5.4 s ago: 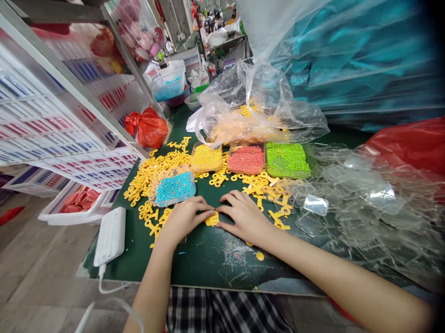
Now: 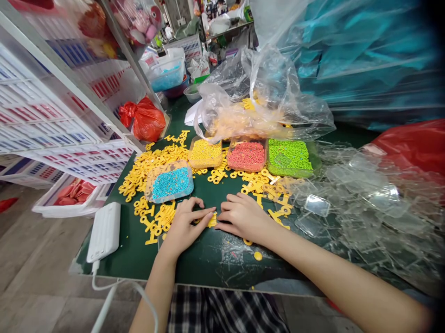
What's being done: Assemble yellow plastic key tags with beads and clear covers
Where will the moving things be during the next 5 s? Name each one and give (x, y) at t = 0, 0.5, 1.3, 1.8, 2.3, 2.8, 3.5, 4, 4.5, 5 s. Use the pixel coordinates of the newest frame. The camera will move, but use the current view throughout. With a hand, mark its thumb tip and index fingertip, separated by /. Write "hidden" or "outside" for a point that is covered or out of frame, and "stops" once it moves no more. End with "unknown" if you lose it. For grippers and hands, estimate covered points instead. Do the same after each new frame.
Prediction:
left hand: (210, 214)/(217, 208) (207, 210)/(214, 203) (256, 157)/(244, 161) (251, 162)/(246, 159) (250, 169)/(246, 174) (215, 221)/(215, 220) (206, 217)/(212, 212) (206, 215)/(212, 210) (206, 214)/(212, 209) (258, 150)/(256, 149)
right hand: (215, 227)/(224, 222) (215, 227)/(223, 222) (212, 217)/(223, 216) (213, 215)/(224, 216) (218, 221)/(221, 215) (226, 229)/(224, 227) (226, 229)/(223, 228) (225, 228)/(225, 228) (223, 226)/(225, 225) (221, 223)/(223, 219)

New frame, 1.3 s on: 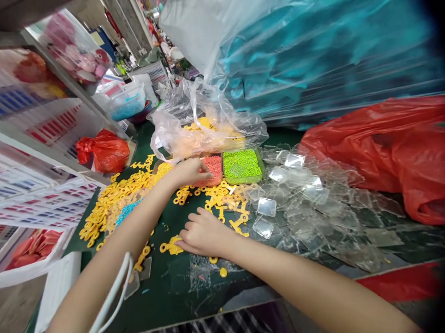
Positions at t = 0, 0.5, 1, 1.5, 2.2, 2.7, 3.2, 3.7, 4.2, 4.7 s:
left hand: (211, 175)/(201, 181) (209, 179)/(202, 178) (190, 195)/(191, 198) (179, 248)/(183, 246) (170, 246)/(178, 238) (170, 244)/(178, 236) (166, 244)/(174, 237) (209, 169)/(210, 167) (243, 172)/(240, 176) (240, 178)/(242, 179)
right hand: (174, 245)/(189, 239) (175, 243)/(189, 239) (181, 248)/(186, 239) (191, 253)/(191, 251) (191, 253)/(190, 253) (191, 252)/(192, 252) (188, 252)/(192, 249) (183, 249)/(187, 243) (184, 247)/(188, 243) (185, 241)/(189, 241)

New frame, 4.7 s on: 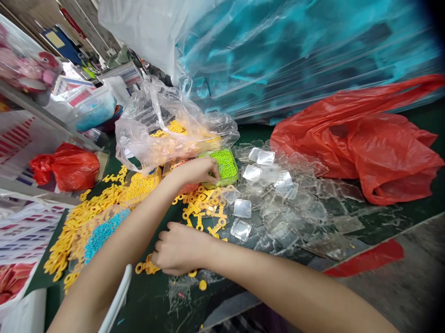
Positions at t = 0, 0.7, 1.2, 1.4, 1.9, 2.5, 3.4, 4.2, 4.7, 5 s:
yellow slotted key tag: (149, 265) (145, 274) (151, 266) (152, 265) (149, 268) (153, 267) hidden (137, 277) (144, 270) (148, 268)
clear plastic cover: hidden hidden hidden hidden hidden hidden hidden (144, 255) (150, 266) (153, 265)
left hand: (215, 182)/(218, 183) (141, 260)/(148, 253) (152, 276)/(161, 268) (155, 276)/(162, 266) (141, 274)/(151, 266) (186, 179)/(185, 184) (224, 185)/(219, 189) (138, 271)/(143, 245) (147, 278)/(153, 258) (149, 275)/(155, 256)
right hand: (158, 261)/(165, 259) (163, 274)/(170, 270) (165, 281)/(166, 275) (165, 282)/(166, 276) (162, 280)/(166, 275) (158, 284)/(172, 275) (145, 297)/(166, 280) (141, 254)/(150, 257) (153, 276)/(154, 258) (158, 272)/(162, 255)

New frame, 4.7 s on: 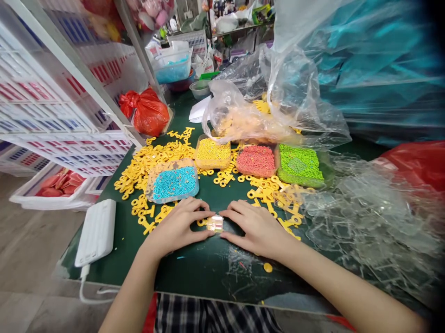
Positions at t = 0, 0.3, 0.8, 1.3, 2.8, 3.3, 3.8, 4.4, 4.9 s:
left hand: (212, 232)/(217, 217) (212, 230)/(217, 216) (212, 232)/(218, 216) (213, 234)/(216, 217) (274, 200)/(270, 188) (252, 209)/(251, 203) (242, 212)/(240, 208) (231, 219)/(244, 209) (234, 203)/(234, 199)
right hand: (221, 233)/(220, 218) (221, 231)/(224, 219) (221, 232)/(224, 220) (221, 232)/(222, 222) outside unknown

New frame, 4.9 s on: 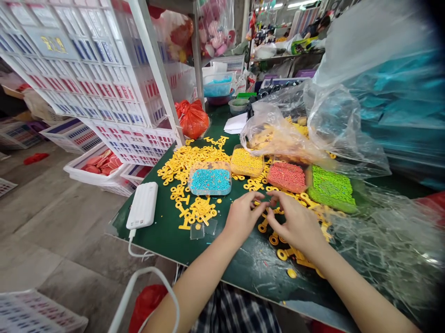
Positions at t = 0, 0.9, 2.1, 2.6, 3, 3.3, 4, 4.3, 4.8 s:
yellow T-shaped ring piece: (260, 204) (258, 201) (261, 206) (260, 206) (258, 207) (262, 205) (260, 206) (252, 222) (222, 211)
yellow slotted key tag: hidden hidden hidden hidden hidden (201, 202) (249, 222) (251, 224) (245, 223)
left hand: (267, 205)/(267, 201) (266, 198)/(266, 196) (273, 202)/(274, 205) (238, 195)/(237, 200) (210, 207)/(207, 199) (210, 201)/(207, 191) (250, 230)/(253, 207) (248, 222)/(247, 220) (234, 210)/(231, 210)
right hand: (269, 208)/(265, 196) (261, 206)/(258, 205) (264, 209)/(260, 216) (261, 208)/(259, 212) (261, 209)/(259, 211) (264, 207)/(258, 200) (262, 209)/(255, 196) (253, 224)/(244, 208) (249, 232)/(248, 218)

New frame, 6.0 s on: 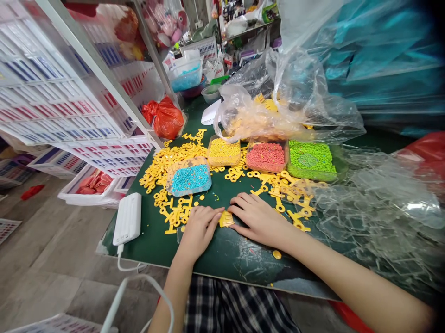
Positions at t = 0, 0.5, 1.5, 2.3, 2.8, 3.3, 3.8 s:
left hand: (220, 214)/(227, 210) (223, 211)/(223, 203) (203, 175)/(202, 178) (203, 179)/(202, 183) (197, 168)/(199, 171) (206, 184)/(204, 180) (202, 175)/(199, 178)

